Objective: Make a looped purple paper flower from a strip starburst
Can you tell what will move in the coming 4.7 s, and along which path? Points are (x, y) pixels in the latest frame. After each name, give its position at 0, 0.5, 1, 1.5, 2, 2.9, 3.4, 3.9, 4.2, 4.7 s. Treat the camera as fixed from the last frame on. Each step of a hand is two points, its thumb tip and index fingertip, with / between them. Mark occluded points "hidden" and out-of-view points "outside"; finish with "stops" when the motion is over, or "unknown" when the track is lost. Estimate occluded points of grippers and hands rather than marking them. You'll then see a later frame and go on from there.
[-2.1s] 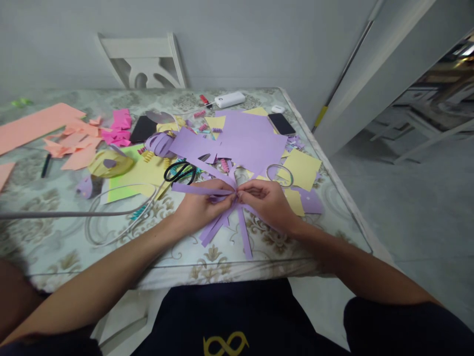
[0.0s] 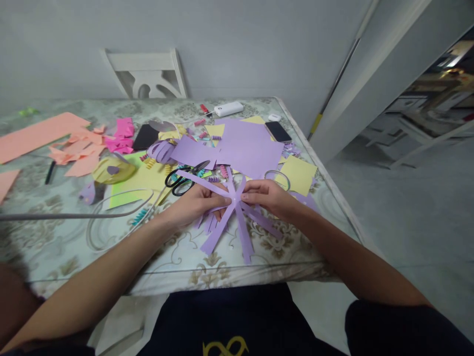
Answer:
purple paper strip starburst: (236, 200) (286, 155) (287, 154) (286, 154) (287, 154) (285, 156) (254, 177) (235, 208) (237, 212) (239, 211)
purple paper strip starburst: (238, 206) (238, 206) (236, 202) (237, 203) (235, 197) (232, 198) (186, 155) (137, 139) (136, 140) (156, 146)
left hand: (233, 205)/(229, 208) (231, 209)/(228, 205) (227, 206)/(227, 208) (232, 212)/(223, 206) (232, 206)/(224, 202) (230, 195)/(230, 196) (189, 155)/(183, 150) (141, 134)/(140, 132) (142, 136)/(139, 134) (158, 145)/(157, 141)
right hand: (240, 199)/(239, 199) (288, 151)/(280, 158) (287, 153)/(276, 158) (286, 155)/(285, 153) (286, 155)/(285, 155) (283, 157)/(284, 155) (261, 175)/(260, 175) (239, 206)/(243, 211) (243, 211)/(243, 213) (251, 209)/(247, 210)

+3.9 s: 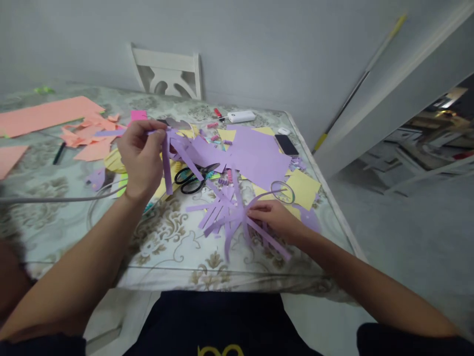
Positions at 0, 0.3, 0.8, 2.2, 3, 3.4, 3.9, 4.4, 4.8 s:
purple paper strip starburst: (243, 213) (244, 216) (246, 216) (256, 221) stops
purple paper strip starburst: (168, 134) (168, 135) (184, 143) (259, 216) (253, 220) (252, 217) stops
left hand: (165, 130)/(164, 127) (166, 131)/(164, 129) (180, 142)/(179, 138) (253, 239)/(253, 223) (245, 238)/(248, 229) (241, 225)/(239, 206) (238, 221)/(238, 200) (232, 208)/(238, 183) (219, 194)/(219, 176)
right hand: (246, 211)/(249, 217) (249, 216)/(248, 218) (256, 215)/(252, 216) (279, 209)/(280, 200) (257, 227)/(256, 225) stops

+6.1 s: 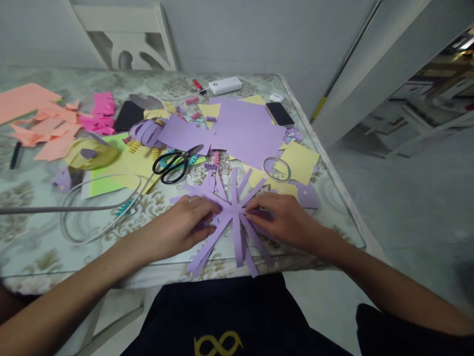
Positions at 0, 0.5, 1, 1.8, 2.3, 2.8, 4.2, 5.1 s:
left hand: (212, 225)/(221, 216) (222, 217)/(219, 211) (218, 209)/(218, 201) (210, 206)/(211, 205) stops

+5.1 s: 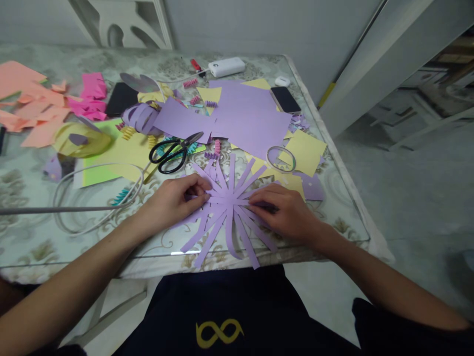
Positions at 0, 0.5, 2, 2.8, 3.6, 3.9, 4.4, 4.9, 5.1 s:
left hand: (210, 197)/(210, 193) (210, 197)/(209, 194) (228, 254)/(229, 235) (224, 286)/(228, 288) (229, 232)/(236, 209) stops
right hand: (253, 206)/(249, 206) (253, 206)/(249, 206) (249, 208)/(231, 205) (238, 215)/(230, 208) (239, 222)/(232, 194) (239, 222)/(233, 191) (233, 208)/(220, 189) (217, 182)/(212, 167) (231, 177)/(220, 164)

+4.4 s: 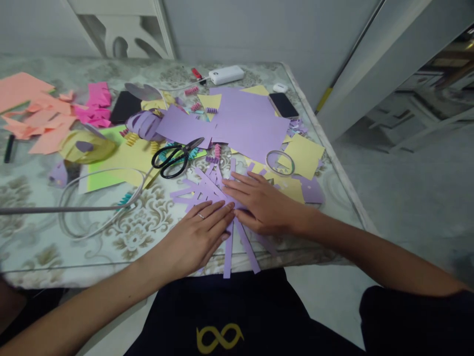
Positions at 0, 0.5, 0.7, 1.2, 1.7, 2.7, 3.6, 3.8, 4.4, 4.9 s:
left hand: (227, 234)/(236, 215) (227, 233)/(238, 214) (228, 233)/(240, 215) (227, 242)/(233, 221) (232, 234)/(239, 213) (231, 227)/(237, 213) (218, 179)/(208, 186) (226, 198)/(226, 196) (223, 208)/(232, 211) (222, 204)/(233, 207)
right hand: (234, 212)/(221, 193) (218, 187)/(213, 172) (231, 182)/(221, 169) (244, 218)/(234, 204) (247, 214)/(237, 205) (262, 178)/(245, 171) (241, 191)/(238, 189) (238, 209)/(236, 191) (242, 212)/(236, 193) (242, 214)/(236, 193)

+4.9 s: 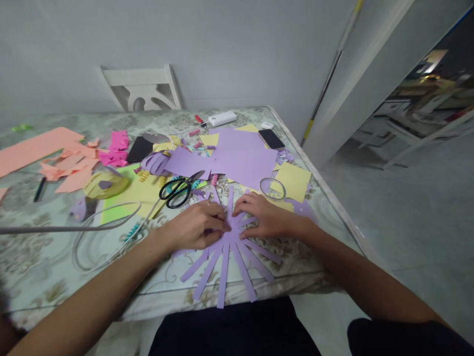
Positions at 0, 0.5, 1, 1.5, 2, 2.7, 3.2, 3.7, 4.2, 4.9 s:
purple paper strip starburst: (230, 232) (230, 232) (230, 232) (227, 229) (227, 231) (228, 239) (234, 210) (236, 204) (247, 193) (279, 182)
purple paper strip starburst: (229, 231) (229, 231) (229, 231) (228, 226) (228, 229) (228, 237) (235, 208) (236, 203) (248, 191) (280, 180)
left hand: (222, 230)/(232, 233) (221, 233)/(230, 236) (213, 208)/(220, 207) (213, 204)/(218, 204) (214, 224)/(210, 226) (222, 234)/(211, 237) (204, 186)/(194, 200) (213, 196)/(211, 207) (206, 186)/(202, 192) (197, 179)/(196, 179)
right hand: (241, 239)/(235, 219) (240, 239)/(233, 217) (239, 220)/(238, 209) (248, 209)/(239, 206) (244, 204)/(238, 214) (231, 234)/(232, 220) (238, 206)/(243, 197) (240, 201)/(244, 192) (253, 191)/(256, 174) (280, 180)/(270, 159)

